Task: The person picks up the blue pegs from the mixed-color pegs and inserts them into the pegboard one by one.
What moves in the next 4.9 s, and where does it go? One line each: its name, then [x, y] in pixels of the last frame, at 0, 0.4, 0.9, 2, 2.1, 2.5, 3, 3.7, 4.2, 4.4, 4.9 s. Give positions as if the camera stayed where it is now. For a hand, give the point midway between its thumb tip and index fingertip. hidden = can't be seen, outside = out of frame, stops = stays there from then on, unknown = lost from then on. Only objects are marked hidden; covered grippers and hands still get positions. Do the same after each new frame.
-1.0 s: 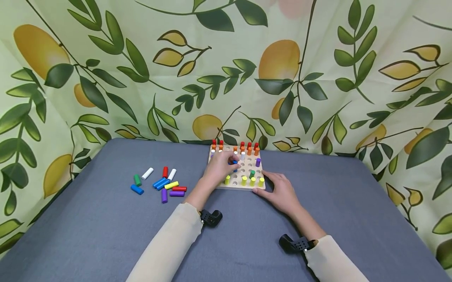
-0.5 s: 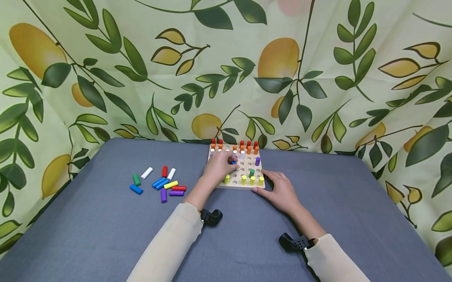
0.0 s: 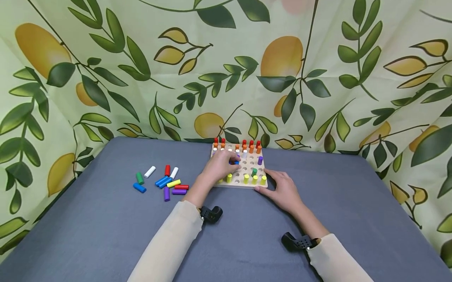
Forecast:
blue peg: [161, 181] [161, 181] [161, 181] [161, 181] [161, 181] [162, 177] [167, 168] [200, 156] [232, 151] [241, 151] [246, 155]
left hand: [243, 165] [235, 159] [204, 159] [165, 180] [166, 179] [165, 179] [171, 170] [205, 159] [237, 153] [247, 153] [252, 157]

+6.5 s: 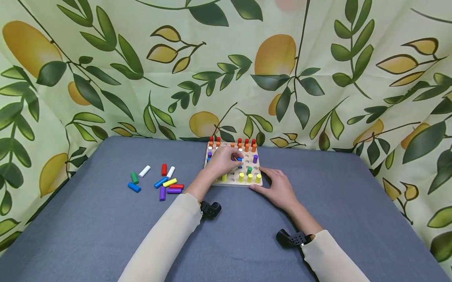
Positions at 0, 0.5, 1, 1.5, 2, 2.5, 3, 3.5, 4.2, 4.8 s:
blue peg: [161, 183] [161, 183] [161, 183] [161, 183] [162, 182] [163, 181] [164, 180] [164, 179] [175, 167] [218, 154]
left hand: [245, 162] [246, 163] [247, 163] [234, 162] [200, 169] [172, 175] [164, 181] [165, 178] [178, 170] [222, 158]

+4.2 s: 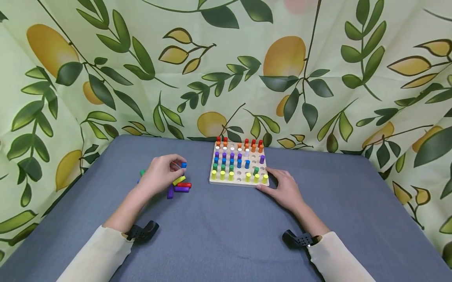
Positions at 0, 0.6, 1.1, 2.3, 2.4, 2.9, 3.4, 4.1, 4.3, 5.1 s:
blue peg: [184, 165] [226, 154] [251, 154] [255, 161] stops
blue peg: [143, 184] [143, 184] [143, 184] [143, 184] [143, 184] [143, 184] [143, 184] [143, 184] [143, 184] [154, 178]
left hand: [186, 169] [230, 158] [257, 156] [261, 165] [261, 165] [251, 163] [212, 172] [158, 180] [151, 182] [157, 179]

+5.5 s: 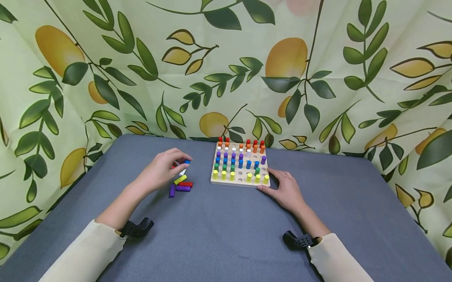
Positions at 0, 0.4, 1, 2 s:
blue peg: [186, 162] [224, 154] [264, 157] [266, 164]
left hand: [191, 163] [230, 156] [269, 159] [270, 165]

